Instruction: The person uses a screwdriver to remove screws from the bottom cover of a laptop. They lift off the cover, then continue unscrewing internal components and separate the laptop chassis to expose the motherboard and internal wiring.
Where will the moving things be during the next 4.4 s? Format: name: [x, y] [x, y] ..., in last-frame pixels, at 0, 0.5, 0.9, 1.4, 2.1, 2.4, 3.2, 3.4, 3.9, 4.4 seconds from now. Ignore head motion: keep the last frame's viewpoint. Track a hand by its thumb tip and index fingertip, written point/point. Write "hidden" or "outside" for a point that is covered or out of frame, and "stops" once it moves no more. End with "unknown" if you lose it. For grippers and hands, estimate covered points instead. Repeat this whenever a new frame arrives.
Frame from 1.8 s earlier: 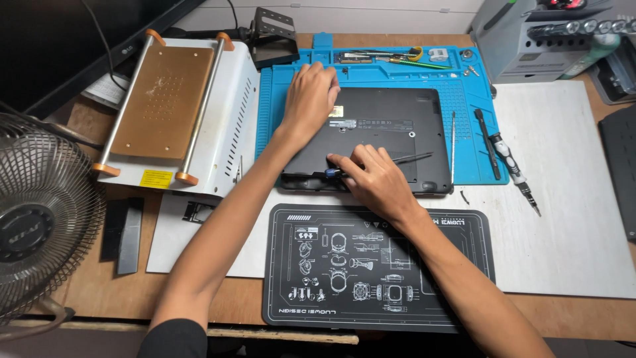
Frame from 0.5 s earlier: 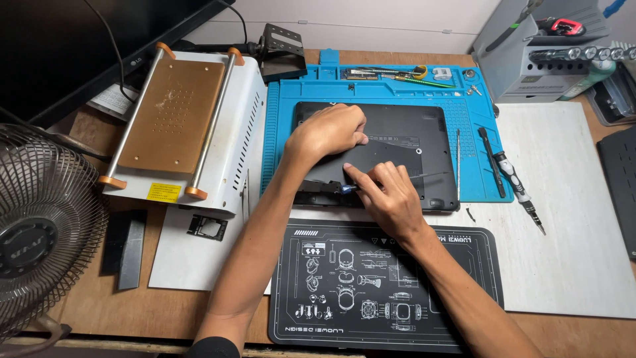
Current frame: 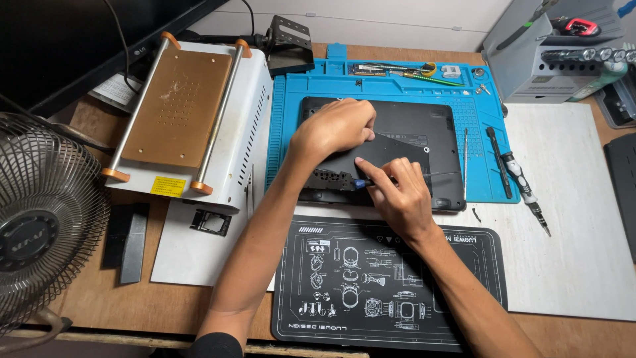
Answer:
blue-capped black screwdriver: [405, 178] [409, 177] [417, 176] [410, 179] [390, 158] [396, 147] [380, 153] [375, 155] stops
black laptop access cover: [366, 159] [368, 160] [369, 159] [380, 143] [371, 91] [376, 96] [371, 134] [391, 126] [396, 115] [434, 114]
left hand: [368, 133]/[359, 140] [366, 135]/[357, 139] [367, 132]/[355, 141] [382, 113]/[365, 119] [350, 59]/[330, 75] [360, 64]/[336, 79] [365, 112]/[355, 115] [371, 79]/[374, 109] [380, 90]/[385, 90] [404, 65]/[413, 71]
right hand: [372, 172]/[360, 161] [371, 172]/[357, 165] [375, 172]/[362, 163] [369, 173]/[360, 160] [376, 176]/[347, 161] [370, 173]/[355, 159] [390, 155]/[377, 148] [430, 148]/[439, 141] [367, 166]/[422, 117] [399, 162]/[429, 121]

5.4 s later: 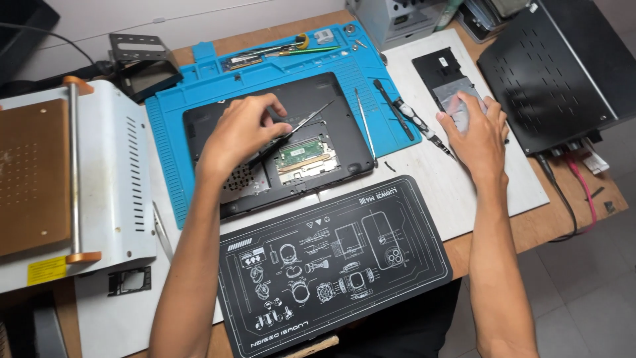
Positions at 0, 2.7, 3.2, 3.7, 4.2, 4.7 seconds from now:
blue-capped black screwdriver: [290, 132] [201, 101] [246, 134] [256, 139] [319, 122] [320, 96]
black laptop access cover: [459, 97] [401, 128] stops
left hand: [288, 133]/[287, 121] [210, 80]/[223, 67] [262, 141]/[266, 135] [266, 145]/[273, 141] [326, 132]/[330, 136] [322, 103]/[330, 96]

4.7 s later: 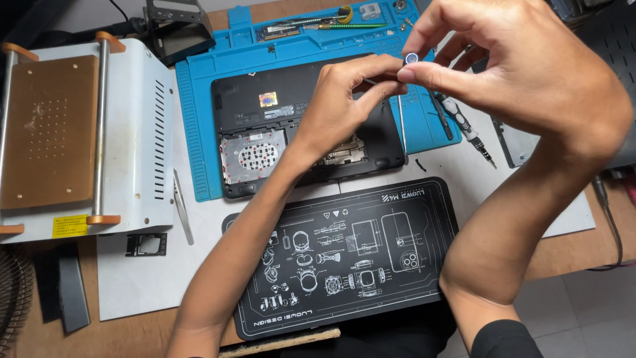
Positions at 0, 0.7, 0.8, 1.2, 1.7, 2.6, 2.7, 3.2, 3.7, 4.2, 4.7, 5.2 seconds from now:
blue-capped black screwdriver: [405, 76] [406, 67] [408, 63] [419, 66] [434, 117] [435, 139] [439, 134] [430, 135] [426, 133] stops
left hand: [401, 84]/[412, 77] [407, 74]/[411, 77] [408, 68]/[425, 60] [431, 70]/[415, 75] [446, 124]/[448, 122] [435, 149]/[436, 152] [439, 144]/[431, 149] [438, 160]/[461, 131] [429, 156]/[440, 145] [423, 152]/[443, 143] [421, 143]/[444, 147] [419, 148]/[438, 143]
right hand: [404, 73]/[417, 63] [406, 50]/[421, 46] [412, 35]/[428, 38] [433, 38]/[440, 29] [445, 94]/[454, 78] [467, 144]/[444, 131] [471, 134]/[449, 126] [473, 130]/[438, 118] [461, 124]/[419, 117] [463, 123]/[421, 110] [461, 115]/[433, 117] [461, 116]/[430, 111]

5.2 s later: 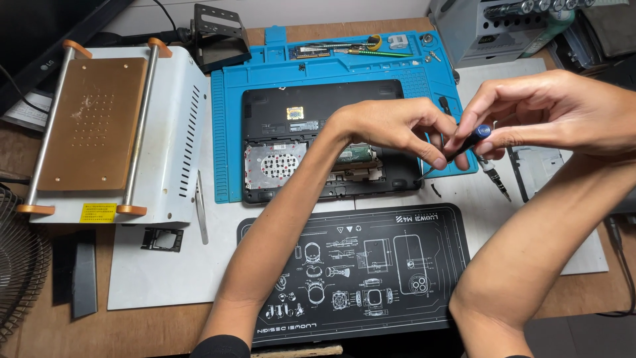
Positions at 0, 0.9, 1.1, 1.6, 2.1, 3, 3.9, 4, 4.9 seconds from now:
blue-capped black screwdriver: [452, 155] [488, 82] [489, 75] [473, 67] [429, 76] [423, 81] [417, 79] [417, 82] [332, 158]
left hand: [447, 170]/[464, 168] [413, 152]/[417, 143] [414, 131]/[411, 132] [392, 98]/[386, 103] [320, 65]/[318, 72] [281, 67]/[290, 75] [285, 74]/[305, 72] [285, 74]/[305, 72] [296, 71]/[305, 72]
right hand: [488, 145]/[458, 138] [526, 50]/[519, 35] [532, 38]/[523, 24] [509, 28]/[507, 17] [444, 54]/[443, 40] [431, 58]/[427, 45] [423, 65]/[418, 55] [422, 68]/[417, 61] [334, 165]/[337, 154]

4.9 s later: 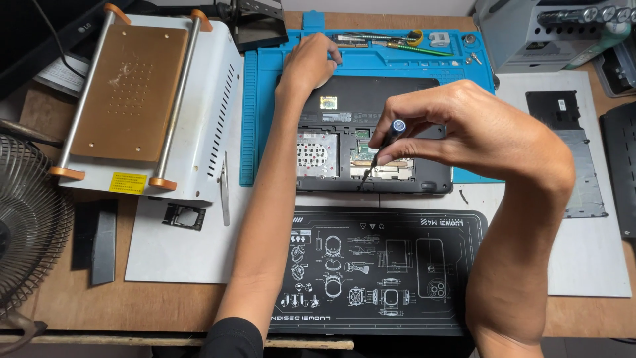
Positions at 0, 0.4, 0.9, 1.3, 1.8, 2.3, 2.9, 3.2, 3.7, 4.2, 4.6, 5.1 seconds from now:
blue-capped black screwdriver: [378, 157] [368, 159] [385, 174] [375, 174] [368, 171] [372, 176] [376, 179] [372, 176] [374, 175] [367, 173] [385, 144] [447, 36]
left hand: [330, 62]/[338, 64] [331, 61]/[337, 63] [331, 60]/[336, 64] [332, 61]/[336, 64] [331, 60]/[336, 65] [331, 61]/[336, 65] [332, 62]/[336, 65] [332, 61]/[336, 65] [332, 61]/[336, 65] [334, 65]/[336, 66] [335, 62]/[338, 61] [388, 67]/[391, 79]
right hand: [380, 165]/[382, 153] [365, 169]/[368, 160] [390, 186]/[376, 193] [389, 169]/[371, 167] [383, 167]/[363, 167] [386, 193]/[367, 180] [388, 191]/[382, 178] [388, 193]/[372, 181] [388, 185]/[374, 178] [382, 167]/[365, 168] [413, 131]/[399, 116] [492, 1]/outside

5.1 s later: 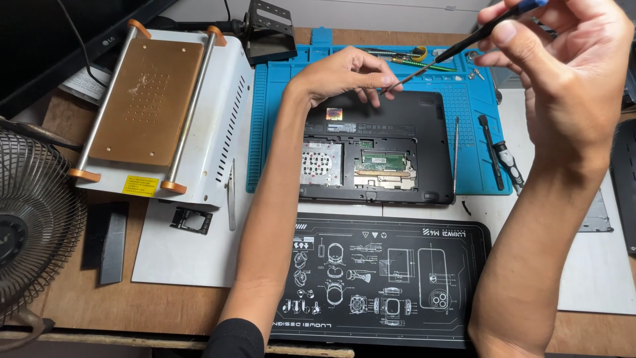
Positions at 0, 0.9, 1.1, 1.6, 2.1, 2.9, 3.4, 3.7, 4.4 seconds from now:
blue-capped black screwdriver: [452, 53] [457, 52] [455, 51] [455, 60] [433, 94] stops
left hand: [395, 81]/[398, 92] [389, 94]/[388, 97] [388, 93]/[386, 96] [374, 76]/[369, 81] [355, 56]/[350, 63] [328, 65]/[334, 72] [324, 76]/[342, 82] [324, 75]/[345, 80] [318, 76]/[343, 68]
right hand: [494, 22]/[511, 1] [508, 15]/outside [507, 14]/outside [482, 28]/[509, 16] [439, 78]/[459, 58] stops

